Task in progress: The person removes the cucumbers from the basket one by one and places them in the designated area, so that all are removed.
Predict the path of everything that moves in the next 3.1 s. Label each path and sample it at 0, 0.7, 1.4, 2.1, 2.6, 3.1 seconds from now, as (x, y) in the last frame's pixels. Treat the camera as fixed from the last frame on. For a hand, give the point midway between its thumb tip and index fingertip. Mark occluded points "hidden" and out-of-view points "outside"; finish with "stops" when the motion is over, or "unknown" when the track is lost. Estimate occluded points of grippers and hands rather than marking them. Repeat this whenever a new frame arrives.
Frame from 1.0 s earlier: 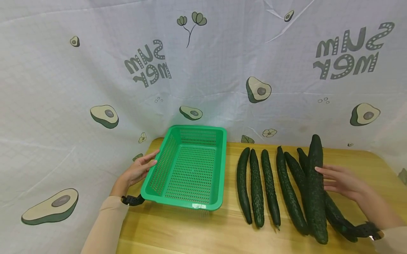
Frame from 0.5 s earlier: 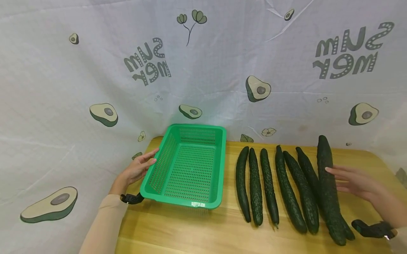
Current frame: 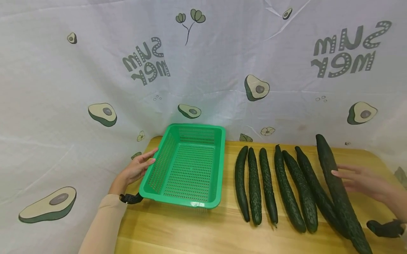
long dark green cucumber: (335, 193) (346, 198) (340, 200) stops

